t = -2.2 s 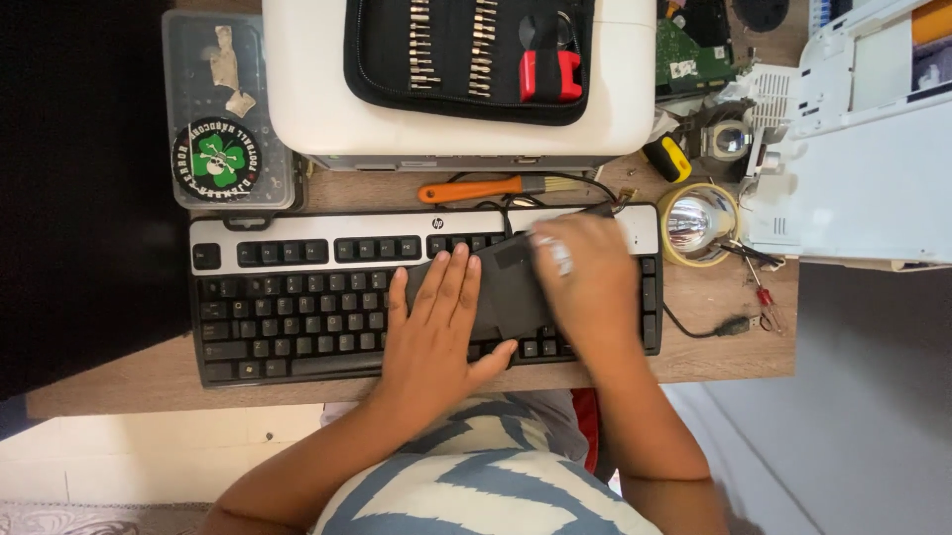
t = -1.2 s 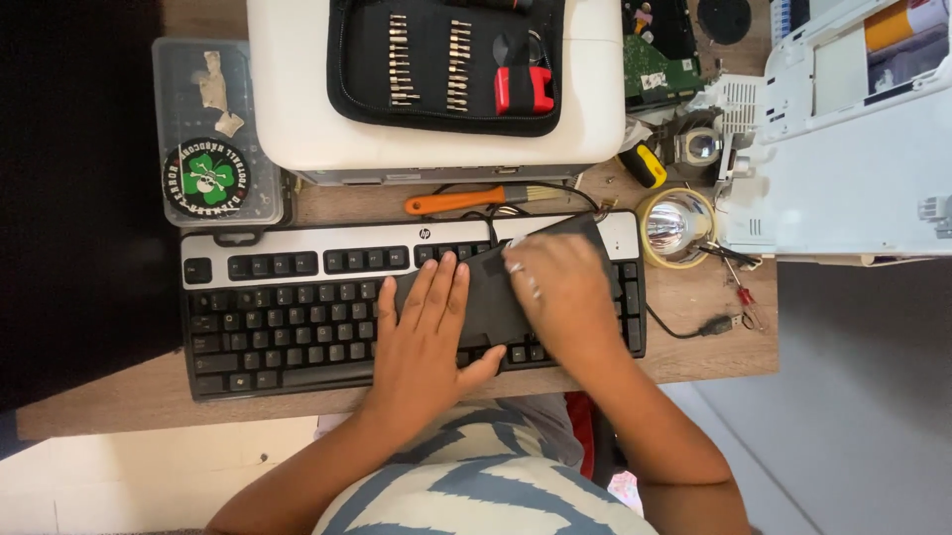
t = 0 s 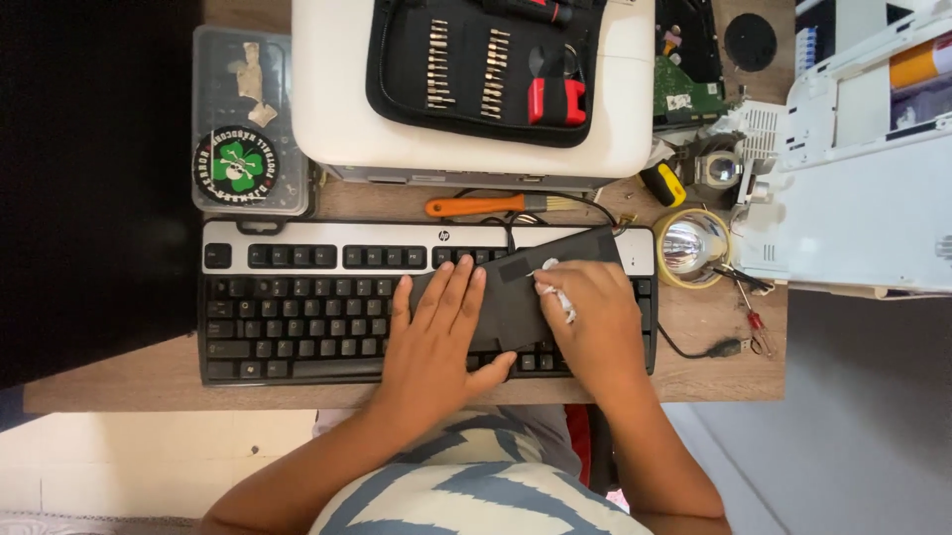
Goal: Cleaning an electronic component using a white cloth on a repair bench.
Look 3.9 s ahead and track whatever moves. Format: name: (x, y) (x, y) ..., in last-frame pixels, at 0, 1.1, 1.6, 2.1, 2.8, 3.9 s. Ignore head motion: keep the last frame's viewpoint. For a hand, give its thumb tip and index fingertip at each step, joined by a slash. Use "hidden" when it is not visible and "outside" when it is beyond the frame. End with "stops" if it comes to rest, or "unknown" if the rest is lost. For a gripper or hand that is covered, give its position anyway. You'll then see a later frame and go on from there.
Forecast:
crumpled white cloth: (558, 294) (551, 303) (551, 305) (508, 332) (546, 310) (532, 354)
right hand: (547, 288)/(537, 277) (538, 299)/(527, 289) (538, 300)/(529, 297) (496, 336)/(487, 328) (533, 306)/(523, 295) (525, 355)/(511, 346)

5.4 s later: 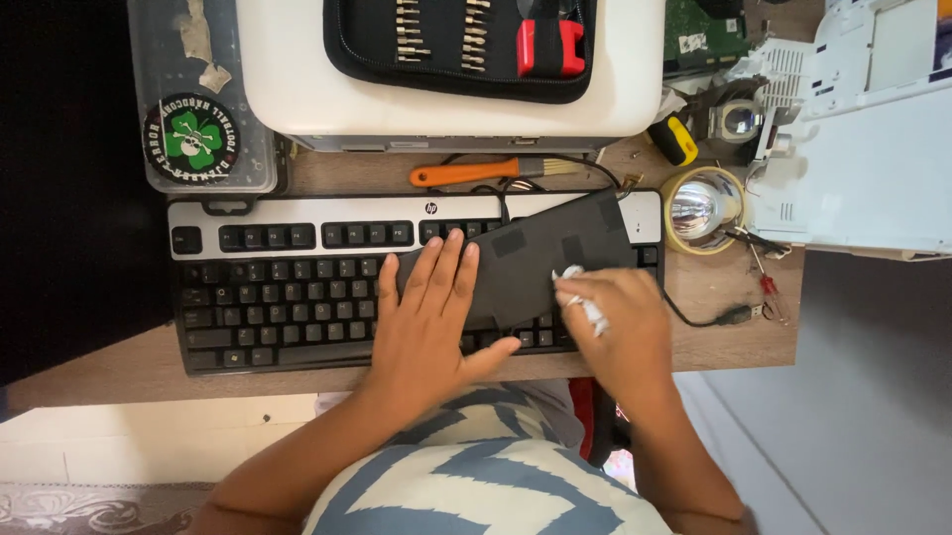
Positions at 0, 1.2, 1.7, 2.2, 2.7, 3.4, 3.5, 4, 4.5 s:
crumpled white cloth: (583, 300) (543, 250) (572, 234) (575, 270) (531, 280) (457, 281) (457, 306) (446, 272) (458, 313)
left hand: (513, 337)/(476, 247) (508, 327)/(477, 248) (508, 331)/(476, 250) (501, 337)/(469, 251) (436, 345)/(387, 247) (431, 337)/(386, 248) stops
right hand: (568, 295)/(558, 288) (532, 246)/(526, 247) (565, 237)/(558, 229) (561, 268)/(557, 250) (520, 281)/(510, 271) (462, 304)/(448, 301) (461, 330)/(447, 332) (445, 288)/(429, 287) (458, 329)/(442, 328)

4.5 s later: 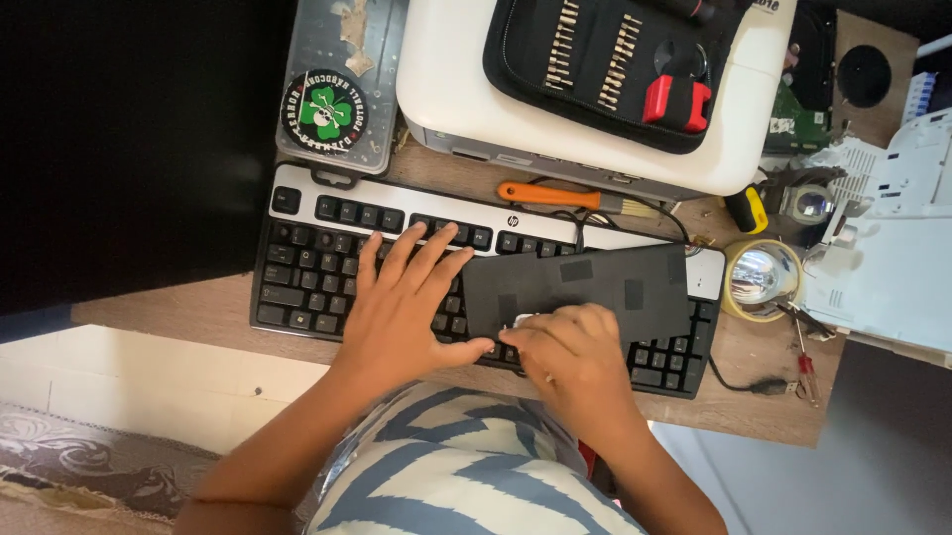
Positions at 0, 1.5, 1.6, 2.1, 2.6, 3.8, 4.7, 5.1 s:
crumpled white cloth: (522, 325) (491, 294) (473, 298) (482, 287) (492, 293) (527, 281) (519, 333) (507, 293)
left hand: (488, 340)/(471, 252) (487, 344)/(468, 252) (483, 342)/(466, 253) (486, 346)/(465, 252) (491, 354)/(467, 248) (490, 351)/(472, 252) (488, 351)/(470, 251) (490, 360)/(471, 249)
right hand: (518, 340)/(505, 336) (483, 289)/(473, 276) (464, 287)/(455, 275) (471, 279)/(460, 263) (480, 286)/(471, 271) (529, 302)/(518, 296) (529, 358)/(510, 354) (513, 309)/(497, 306)

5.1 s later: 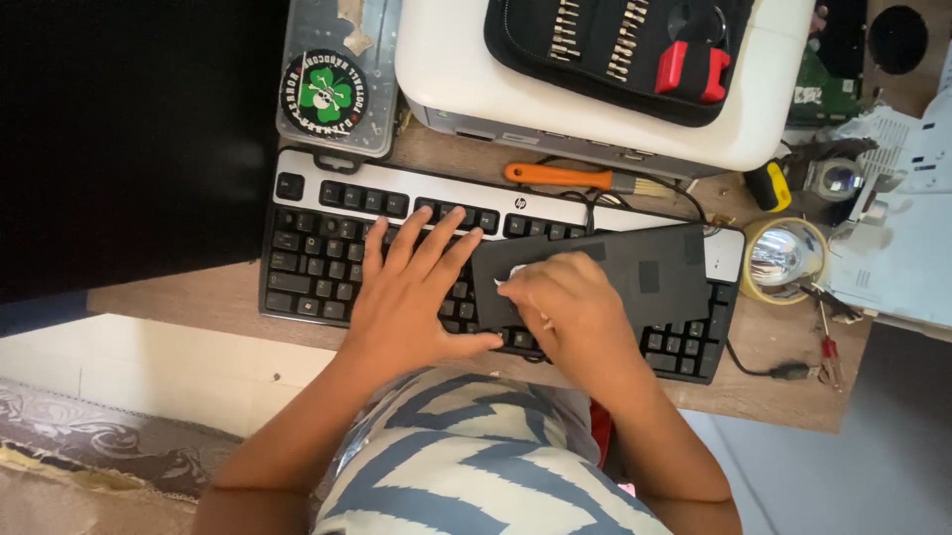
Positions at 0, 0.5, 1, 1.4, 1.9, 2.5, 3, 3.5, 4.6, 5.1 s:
crumpled white cloth: (515, 276) (515, 326) (504, 304) (570, 246) (543, 328) (614, 286) (593, 325) (568, 332) (554, 353) (557, 350)
left hand: (499, 345)/(478, 232) (497, 349)/(480, 236) (498, 348)/(479, 236) (501, 341)/(488, 238) (501, 333)/(486, 238) (502, 333)/(487, 237) (503, 333)/(488, 237) (501, 333)/(486, 235) (491, 337)/(479, 269) (337, 405)/(329, 390)
right hand: (522, 293)/(505, 290) (523, 361)/(495, 354) (500, 333)/(493, 349) (575, 265)/(560, 255) (548, 357)/(523, 350) (604, 285)/(591, 278) (591, 335)/(575, 355) (558, 337)/(538, 336) (535, 358)/(517, 349) (535, 351)/(527, 349)

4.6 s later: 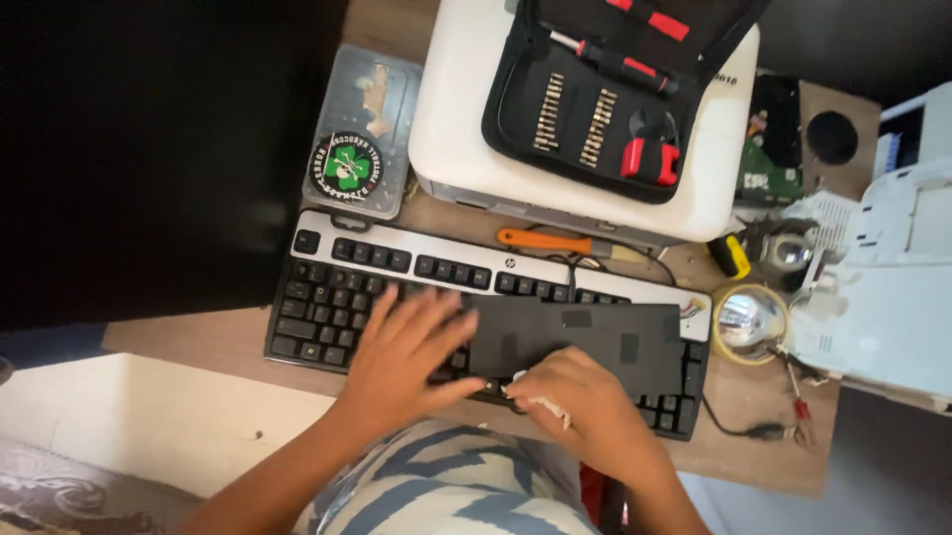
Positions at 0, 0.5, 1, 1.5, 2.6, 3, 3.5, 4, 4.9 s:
crumpled white cloth: (538, 397) (541, 395) (604, 394) (610, 330) (634, 338) (569, 395) (668, 329) (711, 324) (694, 314)
left hand: (481, 384)/(473, 319) (326, 455)/(320, 440) (384, 460)/(355, 491) (502, 383)/(489, 285) stops
right hand: (521, 401)/(504, 391) (521, 396)/(514, 393) (586, 395)/(582, 392) (596, 326)/(604, 307) (622, 330)/(625, 322) (559, 403)/(562, 389) (659, 328)/(657, 317) (695, 321)/(702, 311) (686, 313)/(683, 297)

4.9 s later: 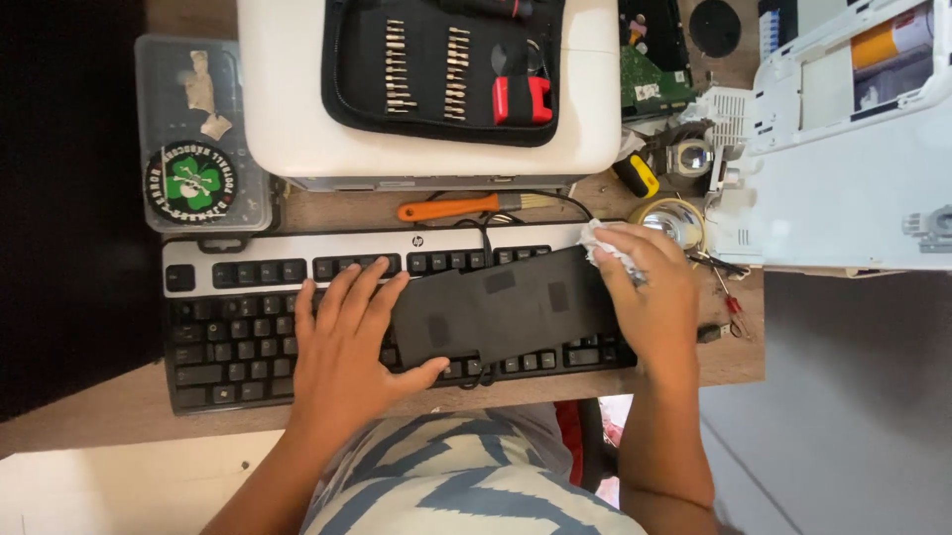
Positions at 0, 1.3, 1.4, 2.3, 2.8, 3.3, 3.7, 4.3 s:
crumpled white cloth: (610, 250) (587, 252) (614, 239) (623, 290) (621, 290) (594, 294) (595, 300) (598, 292)
right hand: (601, 251)/(596, 235) (579, 259)/(574, 239) (607, 245)/(604, 223) (609, 289)/(602, 278) (607, 288)/(601, 276) (588, 301)/(582, 286) (587, 303)/(578, 288) (585, 297)/(585, 281)

